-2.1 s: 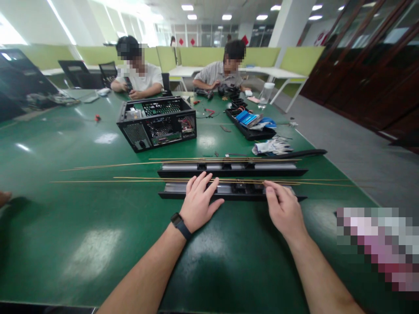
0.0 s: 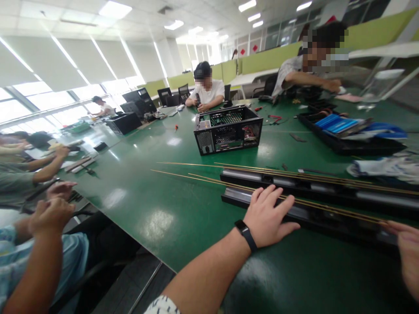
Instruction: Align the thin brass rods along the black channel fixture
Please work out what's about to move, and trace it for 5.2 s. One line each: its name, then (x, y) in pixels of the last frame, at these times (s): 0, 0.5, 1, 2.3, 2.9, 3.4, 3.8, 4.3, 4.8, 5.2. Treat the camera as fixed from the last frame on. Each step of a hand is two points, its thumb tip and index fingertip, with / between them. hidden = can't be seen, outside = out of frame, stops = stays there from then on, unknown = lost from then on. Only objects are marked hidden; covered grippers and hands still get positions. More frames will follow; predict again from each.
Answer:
thin brass rod: hidden hidden hidden (283, 199) (300, 204) (313, 208) (312, 207) (322, 210) (344, 215) (361, 218)
left hand: (302, 226)/(293, 198) (302, 226)/(293, 198) (301, 226)/(294, 198) (293, 223)/(294, 199) stops

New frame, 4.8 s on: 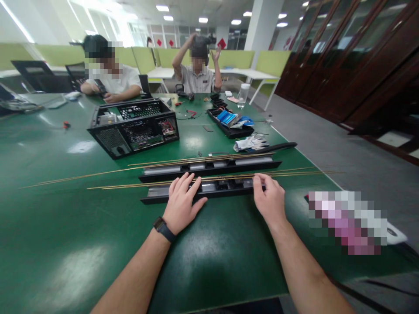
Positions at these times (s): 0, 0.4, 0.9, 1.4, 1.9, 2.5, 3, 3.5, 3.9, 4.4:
thin brass rod: (230, 179) (237, 178) (244, 178) (249, 177) (250, 176) (254, 176) (256, 176) stops

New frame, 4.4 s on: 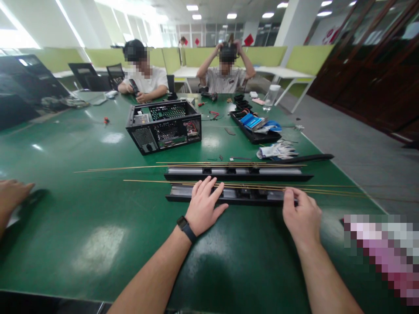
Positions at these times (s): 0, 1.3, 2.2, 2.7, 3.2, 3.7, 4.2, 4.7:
thin brass rod: (285, 188) (289, 190) (289, 190) (285, 189) (281, 189) (279, 189) (275, 188) (263, 188)
right hand: (288, 192)/(285, 190) (297, 192)/(295, 191) (298, 192)/(297, 191) (281, 193)/(277, 190) (283, 192)/(281, 191) (285, 192)/(281, 190) (285, 191)/(281, 190) (281, 192)/(277, 190)

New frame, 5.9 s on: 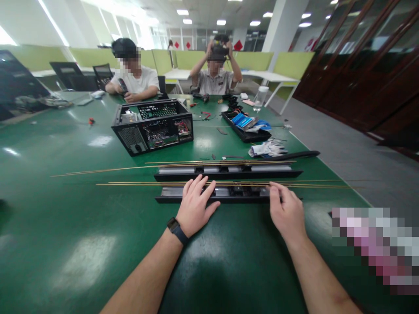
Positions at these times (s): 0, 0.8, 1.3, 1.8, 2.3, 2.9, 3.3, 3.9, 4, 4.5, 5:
thin brass rod: (221, 184) (208, 185) (204, 183) (204, 183) (200, 183) (196, 184) (188, 185) (177, 186) (174, 185) (173, 185) (170, 185)
smartphone in red case: (373, 249) (373, 249) (373, 249) (373, 249) (373, 249) (373, 249) (373, 249) (373, 249) (373, 249) (373, 249) (363, 235)
right hand: (271, 189)/(266, 185) (267, 190)/(263, 184) (272, 188)/(268, 185) (271, 188)/(265, 186) (267, 190)/(263, 185) (263, 191)/(260, 185) (264, 191)/(260, 185) (263, 191)/(259, 186) (266, 190)/(261, 185) (289, 188)/(286, 186) (360, 231)/(379, 228)

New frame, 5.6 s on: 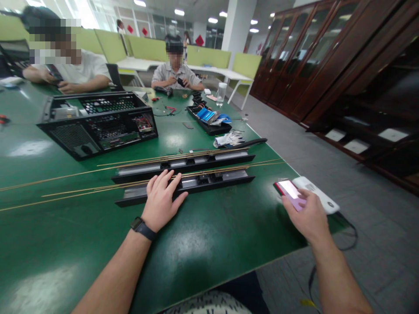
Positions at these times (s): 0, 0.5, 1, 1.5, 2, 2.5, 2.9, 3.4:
right hand: (281, 197)/(296, 189) (280, 195)/(294, 190) (268, 187)/(275, 182) (247, 154)/(249, 154) (237, 166)/(237, 169) (229, 169)/(229, 169) stops

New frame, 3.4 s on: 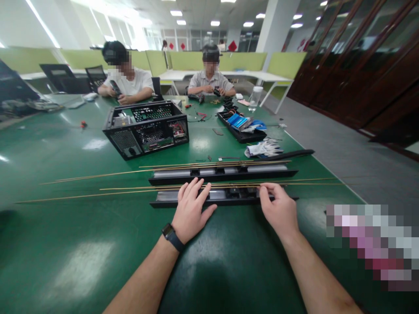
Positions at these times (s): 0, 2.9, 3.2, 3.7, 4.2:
thin brass rod: (169, 189) hidden (182, 189) (181, 188) (185, 188)

